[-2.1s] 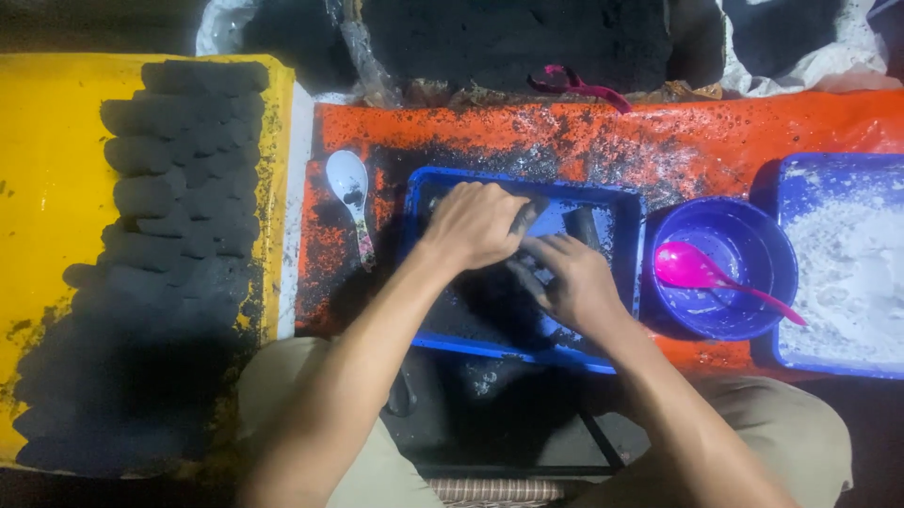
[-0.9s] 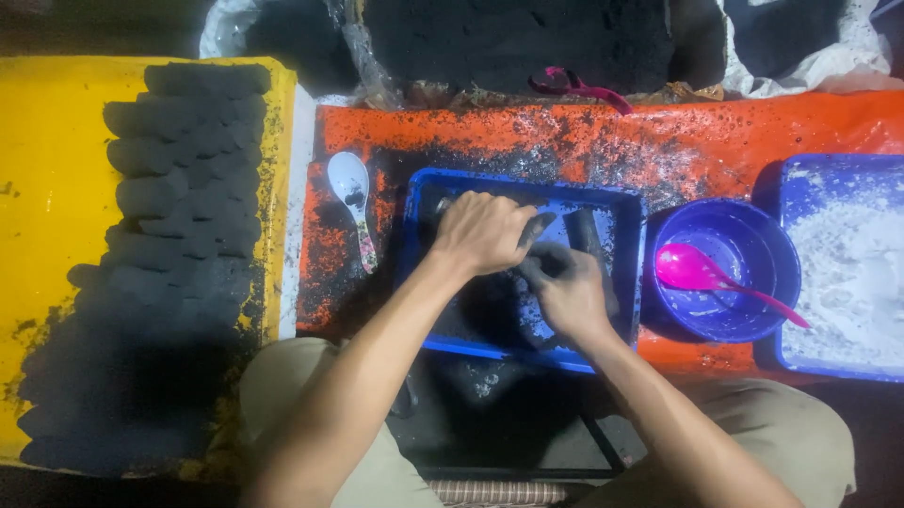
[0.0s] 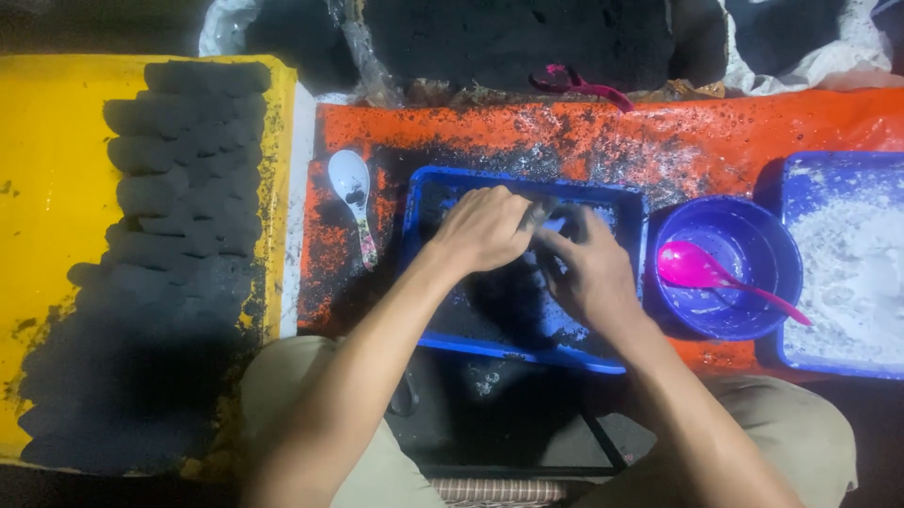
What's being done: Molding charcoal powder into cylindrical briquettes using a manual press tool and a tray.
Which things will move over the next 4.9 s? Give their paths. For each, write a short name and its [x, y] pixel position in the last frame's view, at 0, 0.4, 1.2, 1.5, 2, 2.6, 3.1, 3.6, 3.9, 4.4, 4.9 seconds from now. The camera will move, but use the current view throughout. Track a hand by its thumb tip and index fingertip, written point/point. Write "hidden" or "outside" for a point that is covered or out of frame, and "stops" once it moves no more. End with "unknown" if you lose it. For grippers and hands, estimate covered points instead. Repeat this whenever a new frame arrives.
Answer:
left hand: [531, 216]/[517, 237] [517, 226]/[506, 239] [506, 221]/[499, 235] [527, 237]/[515, 249] [536, 227]/[526, 239] [526, 229]/[520, 246] [535, 243]/[527, 245] [536, 233]/[544, 226] [546, 232]/[534, 247] [535, 228]/[530, 249] [524, 239]/[504, 259]
right hand: [540, 251]/[530, 239] [515, 280]/[501, 266] [534, 245]/[526, 232] [517, 251]/[511, 241] [540, 236]/[535, 233] [533, 239]/[533, 243] [530, 304]/[518, 260] [564, 243]/[563, 263] [543, 302]/[538, 268] [568, 268]/[564, 254] [534, 295]/[511, 270]

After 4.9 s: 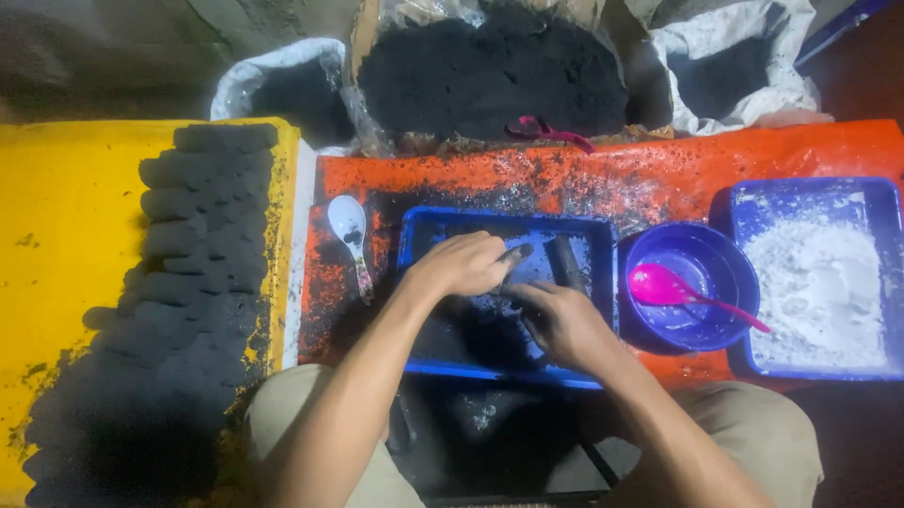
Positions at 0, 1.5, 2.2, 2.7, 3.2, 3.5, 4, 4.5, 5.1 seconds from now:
metal tube mold: hidden hidden [443, 231] [526, 262] [534, 271] [536, 257] [551, 256] [594, 247] [582, 261]
left hand: [507, 263]/[491, 283] [497, 264]/[486, 278] [521, 255]/[512, 258] [517, 229]/[534, 238] [510, 231]/[496, 235] [492, 220]/[480, 226] [472, 265]/[438, 233] [497, 300]/[446, 253] [525, 311]/[534, 290]
right hand: [520, 315]/[498, 293] [545, 299]/[518, 280] [514, 286]/[506, 276] [493, 292]/[514, 280] [531, 287]/[534, 260] [522, 279]/[532, 260] [532, 278]/[542, 263] [558, 258]/[570, 237] [562, 280]/[577, 261]

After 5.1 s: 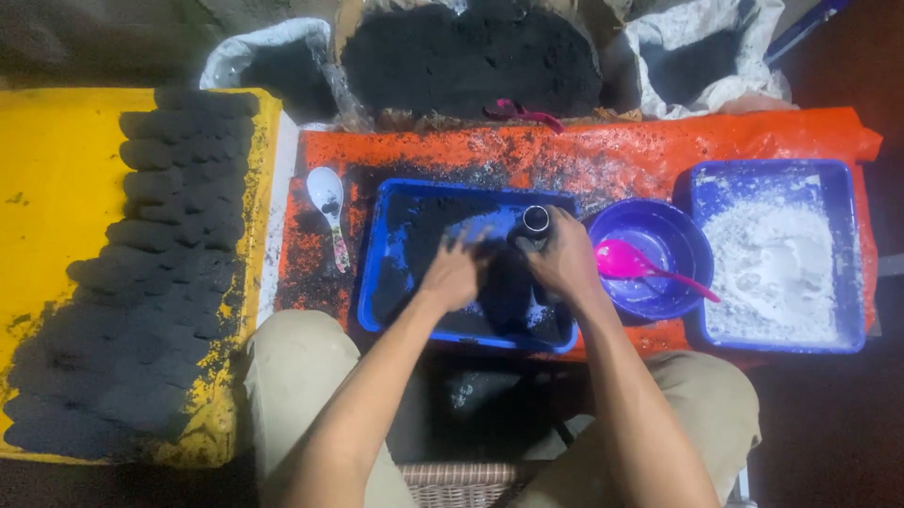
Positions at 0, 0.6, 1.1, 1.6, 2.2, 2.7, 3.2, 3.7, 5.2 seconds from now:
metal tube mold: [535, 223] [525, 224] [519, 223] [503, 239] [504, 246] [506, 252] hidden hidden [505, 247]
left hand: [488, 276]/[497, 258] [456, 328]/[424, 243] [469, 249]/[422, 188] [457, 223]/[435, 195] [430, 241]/[429, 220] [498, 257]/[497, 221] [500, 260]/[504, 223] [512, 251]/[514, 229] [477, 249]/[444, 190]
right hand: [516, 240]/[531, 223] [517, 245]/[531, 225] [510, 240]/[523, 220] [499, 257]/[508, 231] [502, 264]/[508, 239] [493, 272]/[498, 237] [497, 267]/[497, 245] [493, 264]/[499, 252] [494, 262]/[500, 237]

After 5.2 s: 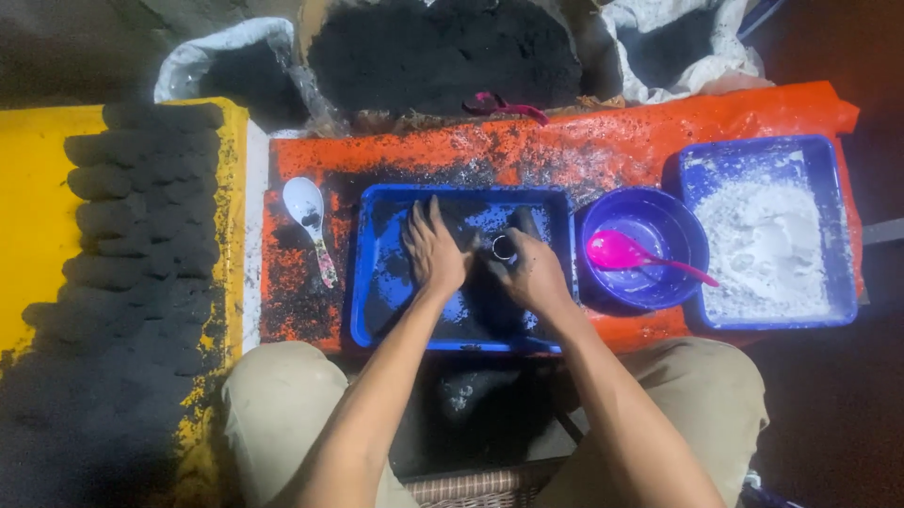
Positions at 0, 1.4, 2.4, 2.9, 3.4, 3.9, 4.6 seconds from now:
left hand: [471, 253]/[433, 195] [518, 262]/[516, 230] [478, 264]/[426, 214] [473, 215]/[425, 195] [450, 226]/[441, 209] [479, 273]/[478, 236] [499, 270]/[503, 220]

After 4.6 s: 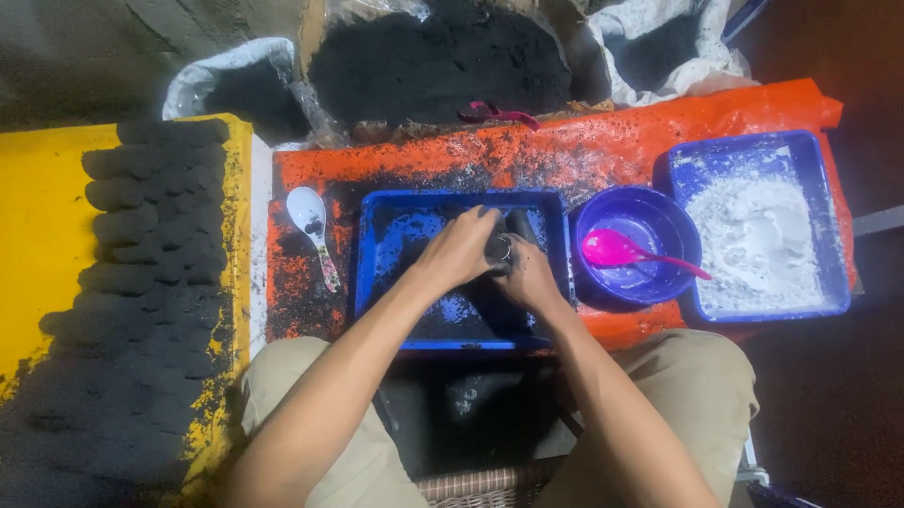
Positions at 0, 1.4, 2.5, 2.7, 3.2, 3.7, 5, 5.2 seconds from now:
metal tube mold: [501, 250] [498, 254] [492, 254] [486, 255] [485, 255] [484, 256] hidden hidden
dark cylindrical press rod: [520, 224] [520, 224] [534, 208] [523, 239] [510, 239] [504, 236] stops
left hand: [495, 265]/[498, 218] [495, 244]/[496, 233] [485, 275]/[485, 261] [482, 266]/[494, 258] [484, 275]/[494, 256] [485, 265]/[494, 261] [524, 253]/[511, 253] [519, 255]/[514, 256]
right hand: [490, 268]/[493, 253] [485, 272]/[488, 247] [536, 209]/[556, 192] [519, 233]/[527, 219] [514, 241]/[520, 221] [509, 249]/[500, 215] [498, 246]/[499, 226] [499, 243]/[503, 222]

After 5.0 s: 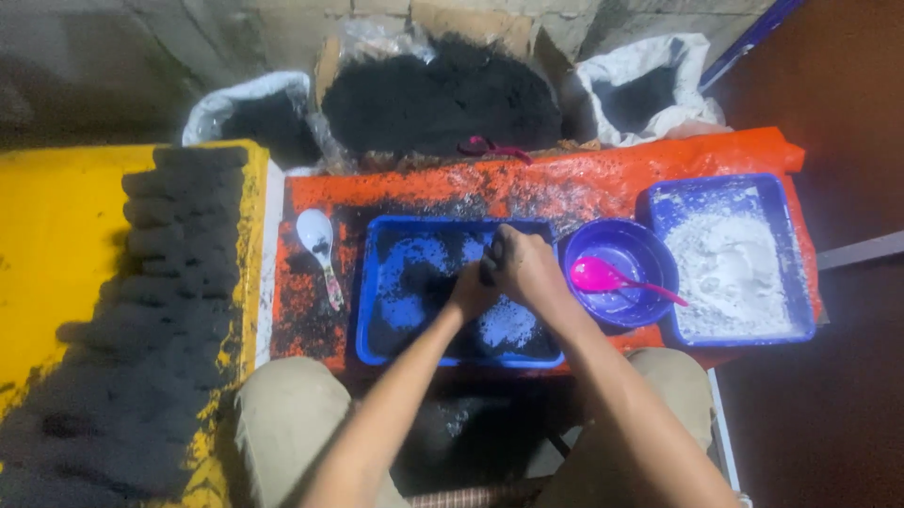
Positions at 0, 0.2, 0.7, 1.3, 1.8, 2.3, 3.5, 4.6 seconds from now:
left hand: [516, 275]/[504, 274] [511, 277]/[507, 277] [506, 276]/[500, 283] [491, 281]/[490, 290] [497, 282]/[494, 288] [500, 304]/[496, 312] stops
right hand: [493, 267]/[494, 249] [494, 264]/[498, 245] [508, 269]/[502, 271] [505, 268]/[503, 271] [496, 275]/[496, 271] [488, 298]/[486, 306] [487, 295]/[495, 292] [483, 290]/[491, 300]

